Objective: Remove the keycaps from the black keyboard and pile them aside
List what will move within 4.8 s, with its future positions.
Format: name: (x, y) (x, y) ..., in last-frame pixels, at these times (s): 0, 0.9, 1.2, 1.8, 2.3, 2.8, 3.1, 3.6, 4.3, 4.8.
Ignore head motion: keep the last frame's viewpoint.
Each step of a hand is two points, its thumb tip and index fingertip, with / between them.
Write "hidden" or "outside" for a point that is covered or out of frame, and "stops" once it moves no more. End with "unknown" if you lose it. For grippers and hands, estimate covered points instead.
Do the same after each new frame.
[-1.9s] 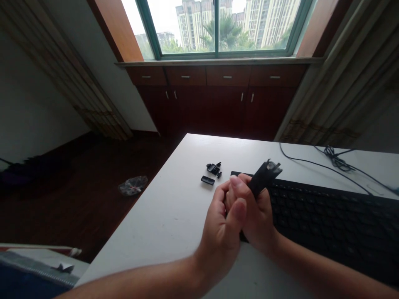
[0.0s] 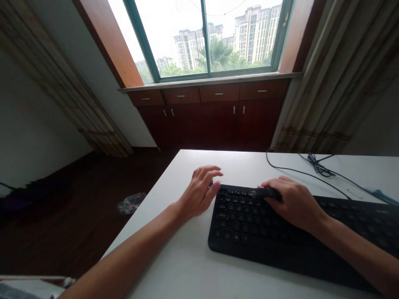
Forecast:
black keycap puller: (272, 194) (276, 186) (252, 162) (240, 168) (242, 166) (229, 170) (242, 166) (258, 157) (238, 162) (246, 152)
left hand: (221, 190)/(226, 178) (228, 274)/(233, 182) (234, 221)/(232, 184) (235, 213)/(235, 197) (231, 211)/(234, 190) (220, 176)/(234, 170) (223, 174)/(243, 173) (232, 202)/(235, 198) (220, 192)/(227, 185) (225, 189)/(230, 183)
right hand: (265, 192)/(262, 191) (266, 188)/(267, 189) (237, 157)/(250, 179) (227, 163)/(235, 184) (230, 160)/(238, 185) (217, 165)/(225, 181) (227, 163)/(232, 181) (243, 153)/(251, 170) (234, 158)/(236, 147) (240, 148)/(237, 154)

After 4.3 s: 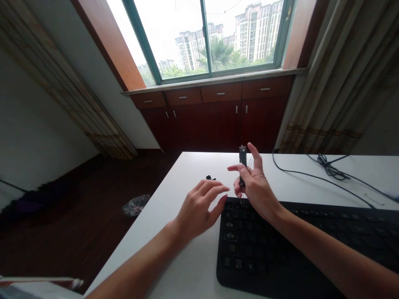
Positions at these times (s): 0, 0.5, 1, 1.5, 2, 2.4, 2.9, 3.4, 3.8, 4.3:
black keycap puller: (243, 167) (252, 156) (238, 179) (241, 185) (243, 186) (243, 187) (239, 190) (246, 183) stops
left hand: (224, 199)/(231, 191) (229, 196)/(234, 189) (231, 198)/(234, 190) (231, 203)/(237, 191) (231, 205)/(238, 191) (230, 204)/(238, 193) (230, 204)/(238, 191) (233, 203)/(240, 195) (241, 207)/(237, 193) (232, 204)/(236, 196)
right hand: (238, 163)/(240, 150) (245, 152)/(241, 157) (232, 167)/(233, 179) (233, 178)/(238, 195) (237, 180)/(241, 196) (238, 178)/(241, 194) (231, 188)/(237, 204) (246, 168)/(243, 183) (254, 156)/(246, 173) (244, 175)/(239, 176)

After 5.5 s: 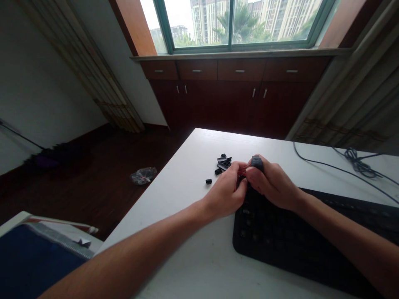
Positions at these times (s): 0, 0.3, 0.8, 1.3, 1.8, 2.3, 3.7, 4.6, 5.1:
black keycap puller: (256, 168) (267, 164) (285, 164) (267, 164) (287, 162) (295, 162) (312, 161) (276, 163) (274, 153)
left hand: (249, 180)/(252, 173) (249, 181)/(256, 173) (270, 189)/(270, 185) (248, 173)/(255, 169) (249, 179)/(261, 175) (277, 188)/(278, 187) (279, 183)/(280, 183) (277, 173)/(276, 164) (267, 167)/(268, 152)
right hand: (248, 168)/(252, 177) (260, 160)/(260, 174) (299, 136)/(281, 155) (263, 161)/(261, 175) (285, 153)/(277, 168) (301, 140)/(285, 159) (332, 136)/(305, 152) (282, 171)/(278, 162) (272, 175)/(276, 184)

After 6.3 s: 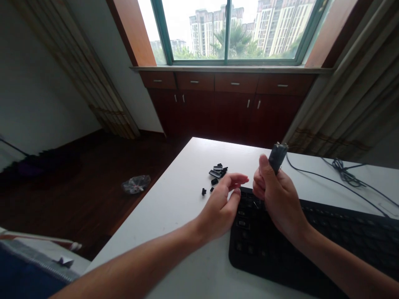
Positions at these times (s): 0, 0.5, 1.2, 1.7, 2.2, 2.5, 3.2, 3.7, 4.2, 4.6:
black keycap puller: (274, 165) (267, 166) (251, 175) (285, 158) (276, 160) (273, 163) (275, 174) (293, 159) (290, 169) (290, 172)
small black keycap: hidden hidden hidden hidden hidden (231, 186) (217, 192) stops
left hand: (243, 187)/(248, 180) (242, 196)/(245, 174) (276, 200)/(257, 176) (257, 211)/(254, 187) (241, 191)/(242, 191) (236, 189)/(238, 186) (267, 219)/(263, 175) (254, 214)/(265, 195) (232, 194)/(241, 191) (266, 219)/(273, 199)
right hand: (261, 158)/(264, 182) (257, 159)/(257, 184) (234, 173)/(246, 193) (268, 153)/(273, 179) (261, 154)/(267, 177) (258, 156)/(268, 180) (257, 171)/(265, 197) (275, 154)/(283, 182) (274, 162)/(283, 188) (272, 164)/(279, 190)

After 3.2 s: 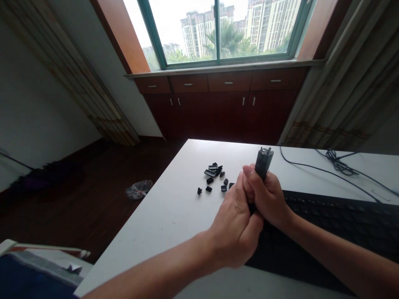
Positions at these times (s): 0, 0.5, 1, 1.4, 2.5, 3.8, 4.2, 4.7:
black keycap puller: (261, 169) (278, 154) (277, 163) (276, 166) (277, 166) (284, 165) (267, 165) (275, 166)
left hand: (258, 213)/(252, 171) (246, 209)/(256, 190) (225, 191)/(235, 188) (257, 213)/(263, 193) (259, 217)/(262, 196) (271, 216)/(267, 181) (267, 215)/(269, 188) (267, 216)/(264, 185)
right hand: (244, 167)/(254, 192) (260, 150)/(271, 176) (261, 158)/(272, 182) (259, 160)/(268, 184) (260, 160)/(268, 183) (269, 158)/(273, 181) (253, 163)/(258, 179) (260, 161)/(266, 182)

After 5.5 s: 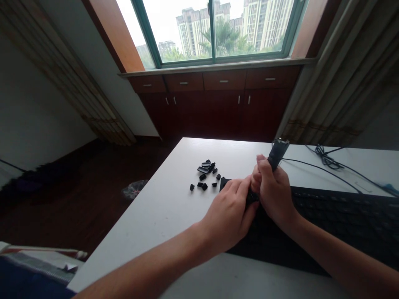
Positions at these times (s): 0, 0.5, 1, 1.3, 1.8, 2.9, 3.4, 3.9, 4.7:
black keycap puller: (274, 160) (263, 159) (241, 166) (258, 173) (280, 156) (274, 155) (270, 155) (271, 153) (277, 154)
pile of black keycaps: (206, 169) (206, 169) (206, 169) (206, 169) (206, 169) (209, 171) (211, 169) (211, 160) (207, 159)
small black keycap: hidden hidden hidden hidden hidden (225, 172) (224, 166) (223, 162) hidden
left hand: (255, 203)/(259, 180) (252, 203)/(253, 182) (254, 202)/(250, 171) (263, 208)/(267, 181) (253, 202)/(253, 182) (217, 186)/(228, 167) (222, 172)/(226, 171) (219, 162)/(225, 157) (239, 173)/(246, 170)
right hand: (258, 153)/(265, 178) (250, 154)/(259, 180) (227, 167)/(241, 185) (241, 168)/(252, 191) (259, 149)/(266, 168) (256, 149)/(256, 164) (254, 150)/(254, 164) (255, 147)/(255, 164) (260, 149)/(269, 171)

